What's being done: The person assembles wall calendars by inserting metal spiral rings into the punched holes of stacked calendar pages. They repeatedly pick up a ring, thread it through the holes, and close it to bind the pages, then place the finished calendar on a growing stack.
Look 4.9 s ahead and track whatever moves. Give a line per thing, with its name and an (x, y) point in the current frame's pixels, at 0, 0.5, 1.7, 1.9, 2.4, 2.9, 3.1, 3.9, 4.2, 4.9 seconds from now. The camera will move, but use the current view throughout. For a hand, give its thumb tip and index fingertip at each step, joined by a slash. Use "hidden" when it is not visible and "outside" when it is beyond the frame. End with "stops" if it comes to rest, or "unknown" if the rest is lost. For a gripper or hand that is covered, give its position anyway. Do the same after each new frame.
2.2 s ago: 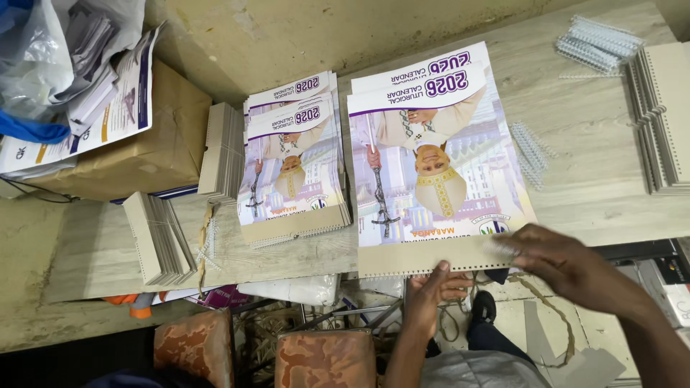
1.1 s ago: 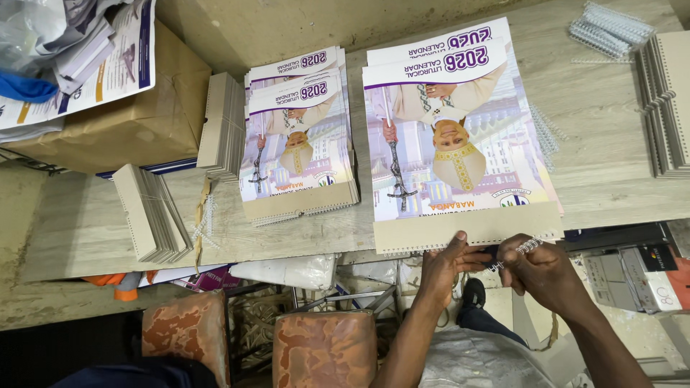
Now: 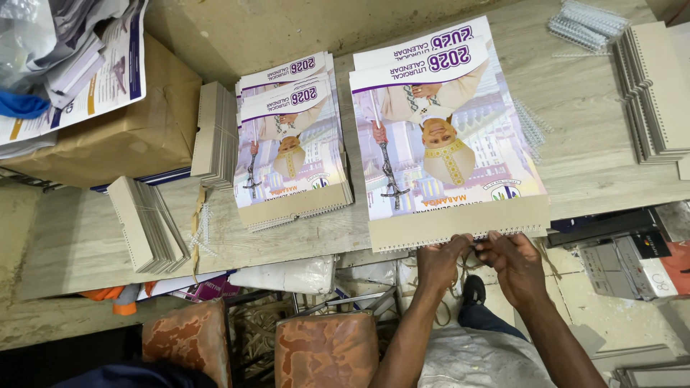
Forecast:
2026 calendar with cardboard header: (444, 149) (445, 145) (281, 154) (283, 153) stops
2026 calendar page set: (423, 45) (423, 45) (423, 45) (423, 45) (447, 121) (441, 120) (441, 117) (439, 113) stops
white wire binding ring: (507, 234) (502, 234) (312, 211) (318, 210) stops
left hand: (472, 241)/(469, 256) (469, 234)/(474, 241) (257, 215)/(267, 227) (282, 214)/(282, 234) (424, 216)/(421, 203) (410, 207)/(410, 214) (401, 200)/(403, 206) (401, 196)/(405, 194) (405, 193)/(404, 191) (403, 190)/(407, 190)
right hand: (495, 235)/(499, 242) (530, 226)/(534, 227) (316, 205)/(316, 218) (321, 212)/(324, 224) (412, 280)/(406, 278) (459, 233)/(452, 228) (477, 220)/(471, 210) (451, 208)/(452, 208) (451, 212)/(447, 212) (494, 161)/(494, 162)

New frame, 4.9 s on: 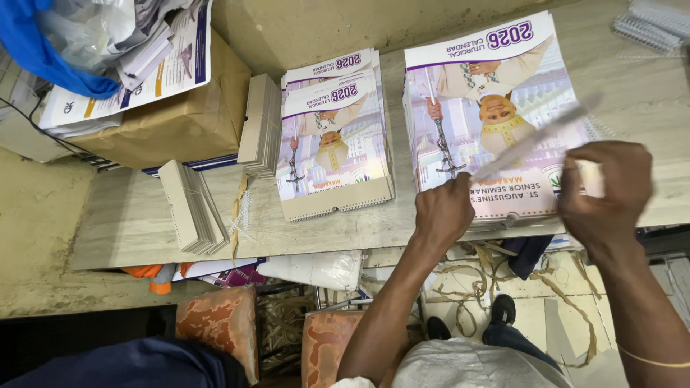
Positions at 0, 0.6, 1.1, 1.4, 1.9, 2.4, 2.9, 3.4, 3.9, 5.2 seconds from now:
2026 calendar page set: (494, 110) (519, 95) (548, 52) (535, 59) (500, 137) (491, 158) (491, 158) (489, 156) (486, 151) (491, 154)
punched cardboard strip: hidden hidden hidden hidden hidden hidden (611, 201) (601, 192) (589, 183) (511, 235)
left hand: (459, 186)/(463, 187) (437, 140)/(390, 135) (469, 115)/(442, 96) (461, 134)/(452, 151) (449, 239)/(442, 258) (438, 244)/(437, 254) (438, 241)/(435, 253) (435, 238)/(436, 246) (433, 238)/(424, 251) (415, 244)/(421, 243)
right hand: (570, 158)/(570, 160) (601, 93)/(587, 86) (632, 110)/(630, 132) (610, 128)/(608, 143) (607, 159)/(592, 166) (597, 240)/(578, 220) (643, 243)/(627, 221) unknown

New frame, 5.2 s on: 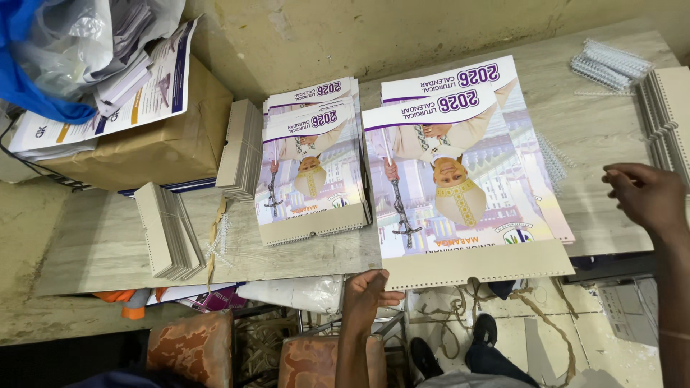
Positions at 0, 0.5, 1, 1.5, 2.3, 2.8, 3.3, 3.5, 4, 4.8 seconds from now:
punched cardboard strip: (477, 265) (477, 268) (476, 267) (469, 270) (482, 262) (490, 259) (490, 264) (491, 262) (483, 261) (460, 259)
white wire binding ring: hidden (557, 141) (575, 136) (619, 162) (528, 185) (415, 292) (443, 287) (441, 285) (437, 284) (418, 279)
left hand: (385, 274)/(392, 272) (385, 277)/(390, 273) (388, 277)/(392, 275) (384, 279)/(384, 277) (395, 275)/(400, 277) (396, 274)/(402, 278) (411, 287)/(405, 278) (411, 286)/(408, 278) (404, 279)/(403, 275) (392, 282)/(386, 279)
right hand: (604, 175)/(602, 172) (579, 149)/(576, 144) (596, 138)/(595, 149) (645, 127)/(636, 119) (536, 204)/(532, 211) (436, 299)/(414, 294) (448, 293)/(445, 306) (463, 280)/(464, 285) (463, 274)/(466, 288) (627, 191)/(638, 199)

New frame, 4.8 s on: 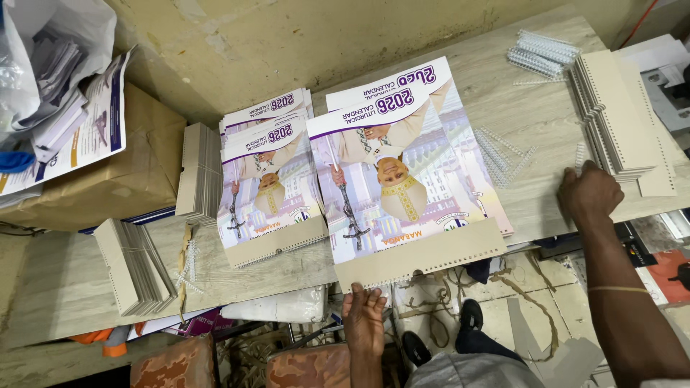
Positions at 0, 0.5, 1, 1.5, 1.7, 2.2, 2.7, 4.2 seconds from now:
2026 calendar page set: (399, 183) (396, 183) (394, 181) (394, 185) (394, 186) (392, 183) (396, 184) (240, 193)
punched cardboard strip: (420, 257) (417, 257) (417, 256) (416, 258) (416, 259) (416, 258) (414, 258) (257, 251)
white wire binding ring: (383, 281) (372, 285) (373, 284) (372, 286) (372, 288) (373, 284) (372, 283) (226, 274)
white wire binding ring: (580, 157) (583, 199) (469, 272) (488, 279) (451, 258) (445, 270) (462, 263) (292, 252)
left hand: (356, 288)/(353, 285) (401, 273)/(411, 276) (417, 264)/(433, 275) (418, 264)/(428, 270) (420, 264)/(431, 276) (427, 269)/(434, 277) (428, 267)/(432, 275) (217, 265)/(229, 272)
right hand: (567, 169)/(579, 176) (550, 207)/(557, 216) (443, 269)/(454, 281) (459, 293)/(462, 290) (457, 273)/(442, 259) (443, 274)/(446, 273) (451, 264)/(451, 278) (300, 240)/(303, 255)

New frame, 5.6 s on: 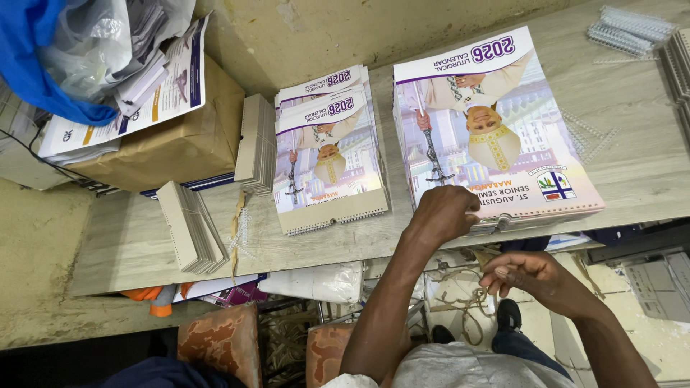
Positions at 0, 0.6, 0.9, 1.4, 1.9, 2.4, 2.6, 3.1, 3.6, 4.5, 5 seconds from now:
2026 calendar page set: (488, 131) (488, 122) (487, 120) (489, 121) (485, 121) (487, 121) (486, 120) (483, 123) stops
left hand: (475, 219)/(469, 217) (464, 205)/(463, 199) (461, 205)/(463, 202) (472, 227)/(468, 210) (453, 211)/(456, 209) (466, 222)/(462, 209) (466, 219)/(461, 213) (441, 200)/(441, 195) (434, 205)/(459, 199) (454, 208)/(447, 213) (456, 210)/(453, 211)
right hand: (498, 272)/(482, 278) (498, 229)/(497, 217) (500, 221)/(497, 222) (500, 212)/(494, 211) (496, 243)/(487, 229) (496, 220)/(495, 206) (497, 222)/(498, 209) (508, 237)/(501, 226) (477, 217)/(473, 213) (503, 233)/(496, 221) (515, 215)/(513, 217)

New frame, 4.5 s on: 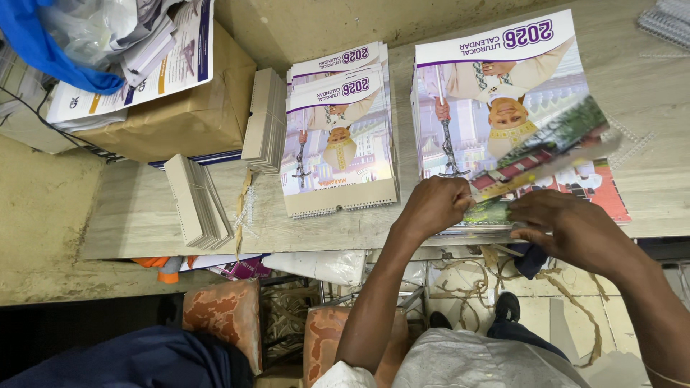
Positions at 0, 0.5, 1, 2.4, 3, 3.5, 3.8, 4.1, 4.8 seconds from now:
2026 calendar page set: (507, 111) (506, 115) (508, 115) (507, 118) (510, 125) (516, 127) (520, 122) stops
left hand: (469, 206)/(461, 211) (471, 209)/(468, 210) (473, 213)/(468, 206) (469, 214)/(466, 216) (457, 212)/(460, 195) (570, 138)/(561, 163) (564, 137)/(557, 142) (588, 144)/(541, 156) (593, 153)/(553, 159)
right hand: (519, 237)/(512, 224) (533, 219)/(531, 221) (543, 219)/(535, 225) (537, 208)/(531, 205) (616, 171)/(592, 159) (573, 185)/(583, 140) (550, 219)/(557, 165) (574, 211)/(579, 165) (579, 197)/(590, 158)

